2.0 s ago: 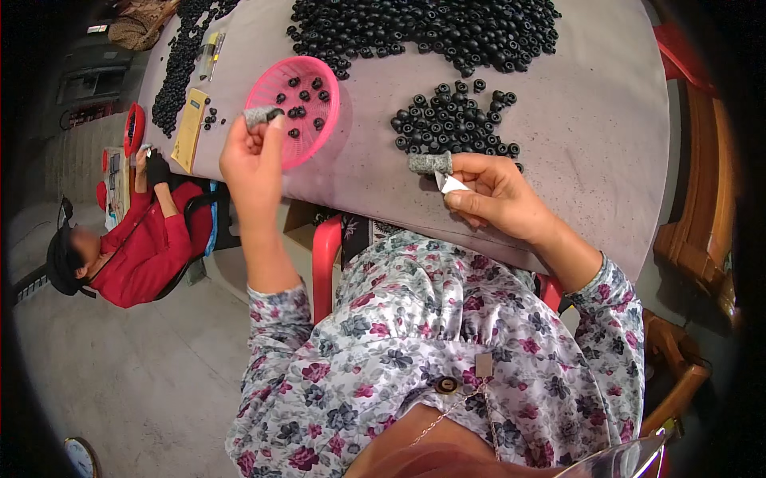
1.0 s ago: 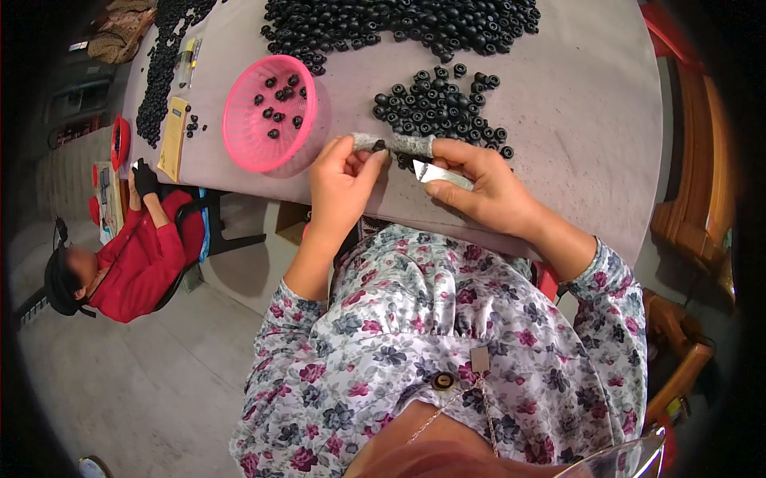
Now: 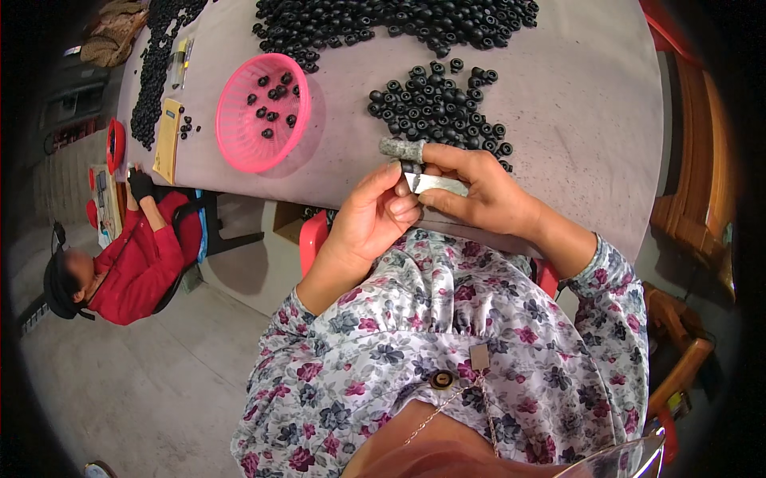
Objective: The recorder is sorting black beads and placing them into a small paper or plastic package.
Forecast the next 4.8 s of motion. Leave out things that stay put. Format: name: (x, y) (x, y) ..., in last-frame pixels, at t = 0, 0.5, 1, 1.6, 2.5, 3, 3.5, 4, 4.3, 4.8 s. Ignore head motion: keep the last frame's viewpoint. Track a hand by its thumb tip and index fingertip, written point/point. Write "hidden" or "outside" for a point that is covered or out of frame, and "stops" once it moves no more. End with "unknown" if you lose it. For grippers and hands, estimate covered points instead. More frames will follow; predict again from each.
right hand: (429, 197)/(407, 157) (424, 202)/(410, 167) (425, 201)/(408, 166) (425, 204)/(405, 167) (426, 200)/(410, 184) (430, 189)/(411, 177) (423, 199)/(403, 167) (422, 200)/(413, 182) (424, 200)/(407, 178) (429, 190)/(420, 182)

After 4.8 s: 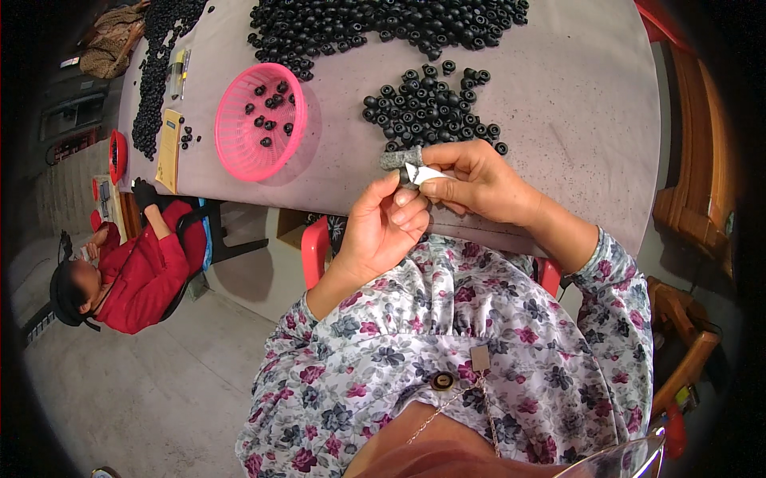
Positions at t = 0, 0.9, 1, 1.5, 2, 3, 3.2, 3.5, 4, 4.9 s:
small metal trimming blade: (424, 174) (424, 183) (424, 177) (436, 151) (436, 157) (428, 182) stops
black plastic bead: hidden hidden hidden hidden (377, 111) (414, 166) (411, 169) stops
left hand: (390, 169)/(400, 183) (387, 170)/(399, 184) (389, 175)/(401, 183) (301, 128)/(291, 118) (376, 116)/(363, 111) (393, 160)/(401, 180) (391, 162)/(396, 180) (388, 163)/(398, 179) (389, 163)/(399, 181) (392, 169)/(397, 183)
right hand: (427, 193)/(417, 184) (425, 198)/(401, 172) (426, 191)/(410, 175) (434, 164)/(425, 159) (432, 173)/(419, 156) (427, 199)/(406, 162) (430, 200)/(403, 159) (429, 200)/(404, 165) stops

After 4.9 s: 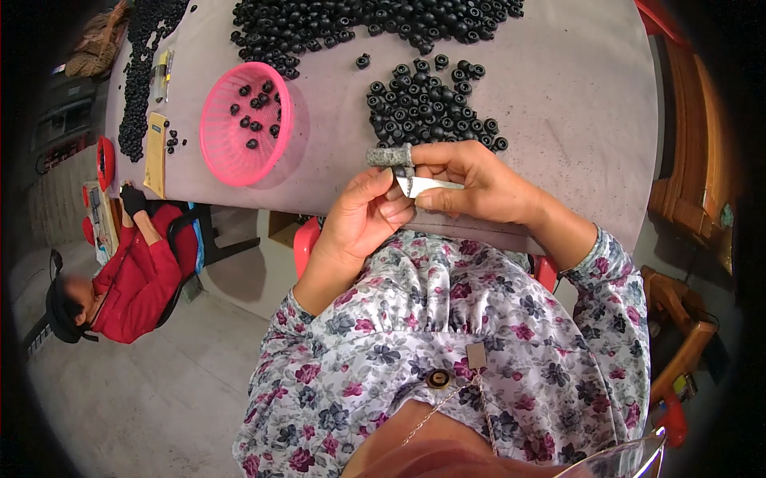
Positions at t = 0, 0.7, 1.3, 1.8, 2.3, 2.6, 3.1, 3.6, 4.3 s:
black plastic bead: (401, 173) (402, 174) (403, 183) (401, 177) (400, 177) (400, 178) (376, 183) hidden hidden
black plastic bead: (363, 61) (363, 61) (363, 61) (363, 61) (363, 61) (363, 61) (363, 61) (363, 61) (358, 87)
left hand: (380, 168)/(387, 183) (381, 170)/(385, 188) (384, 177)/(389, 196) (380, 172)/(384, 189) (381, 172)/(383, 192) (380, 171)/(383, 191) (362, 181)/(374, 187) (321, 92)/(310, 89) (365, 91)/(350, 92)
right hand: (421, 205)/(392, 165) (420, 203)/(408, 185) (422, 197)/(414, 190) (420, 207)/(409, 191) (420, 208)/(410, 194) (419, 209)/(406, 191) (419, 201)/(400, 182) (419, 199)/(412, 192) (419, 204)/(402, 185)

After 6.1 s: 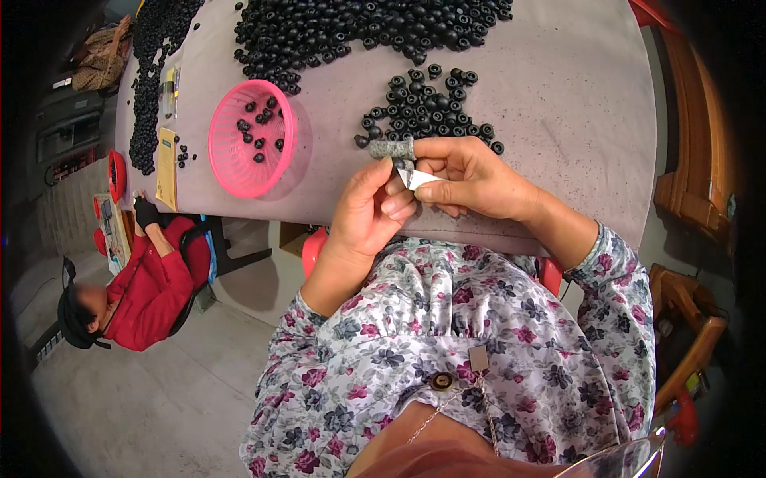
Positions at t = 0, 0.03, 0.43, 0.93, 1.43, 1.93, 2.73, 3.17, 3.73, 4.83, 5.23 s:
small metal trimming blade: (418, 179) (418, 179) (417, 178) (418, 178) (419, 180) (420, 168) (421, 175) (424, 162) (425, 165) (419, 178) (419, 183)
black plastic bead: (361, 141) (361, 141) (361, 141) (361, 141) (361, 141) (361, 141) (361, 141) (361, 141) (362, 143) (394, 161) (398, 167)
left hand: (378, 158)/(387, 173) (379, 158)/(387, 174) (380, 159)/(392, 173) (374, 153)/(387, 170) (379, 158)/(391, 168) (383, 158)/(396, 171) (367, 167)/(382, 170) (285, 136)/(275, 134) (367, 150)/(352, 147) (378, 161)/(389, 161) (378, 163)/(386, 177)
right hand: (418, 192)/(401, 171) (418, 192)/(402, 172) (419, 189)/(410, 183) (419, 190)/(402, 172) (421, 193)/(400, 173) (419, 183)/(400, 172) (419, 187)/(408, 181) (419, 173)/(420, 177) (421, 176)/(419, 178) (419, 193)/(396, 158) (419, 199)/(399, 174)

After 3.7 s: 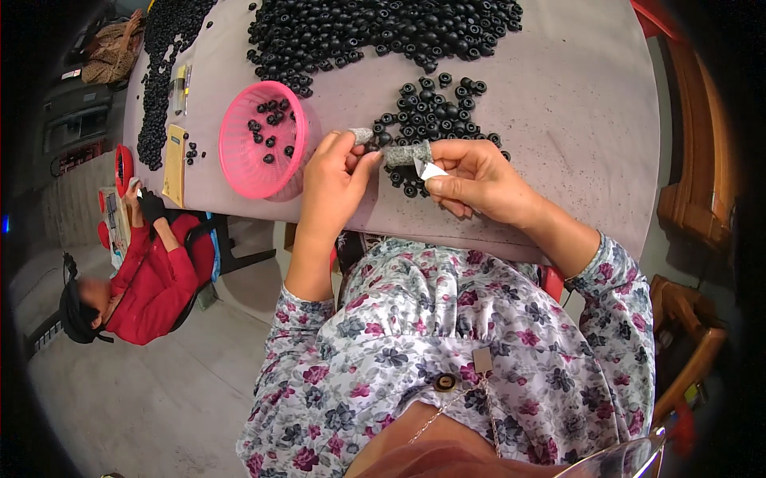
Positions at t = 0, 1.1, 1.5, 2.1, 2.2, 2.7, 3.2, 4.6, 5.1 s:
small metal trimming blade: (432, 172) (426, 184) stops
black plastic bead: (371, 148) (403, 167) (406, 173) stops
left hand: (375, 155)/(360, 152) (387, 166)/(397, 167) (386, 168)/(394, 182) (383, 166)/(395, 179) (382, 166)/(395, 182) (385, 164)/(393, 187) (385, 167)/(392, 187) (383, 167)/(395, 177) (386, 166)/(400, 181)
right hand: (428, 182)/(426, 184) (426, 199)/(404, 164) (426, 205)/(406, 179) (425, 204)/(398, 166) (425, 205)/(398, 165) (426, 203)/(400, 170) (425, 203)/(399, 170) (425, 202)/(400, 171) (426, 202)/(406, 183)

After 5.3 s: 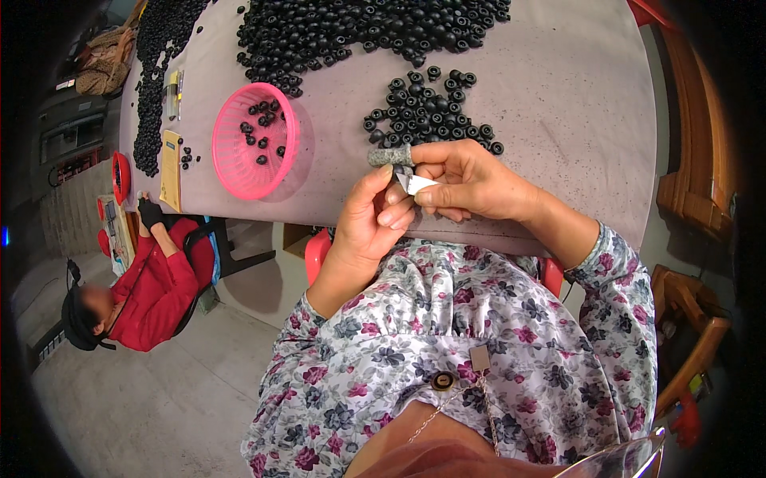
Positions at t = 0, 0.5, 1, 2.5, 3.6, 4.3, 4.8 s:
small metal trimming blade: (419, 184) (418, 182) (417, 185) (427, 145) (435, 162) (405, 186) (419, 124)
left hand: (379, 164)/(393, 180) (381, 165)/(390, 179) (381, 168)/(394, 179) (251, 143)/(243, 139) (400, 158)/(379, 153) (360, 145)/(346, 150) (359, 135)/(345, 126)
right hand: (419, 199)/(399, 180) (419, 197)/(399, 183) (420, 191)/(410, 191) (423, 163)/(414, 147) (433, 179)/(417, 148) (412, 195)/(400, 178) (416, 135)/(412, 118)

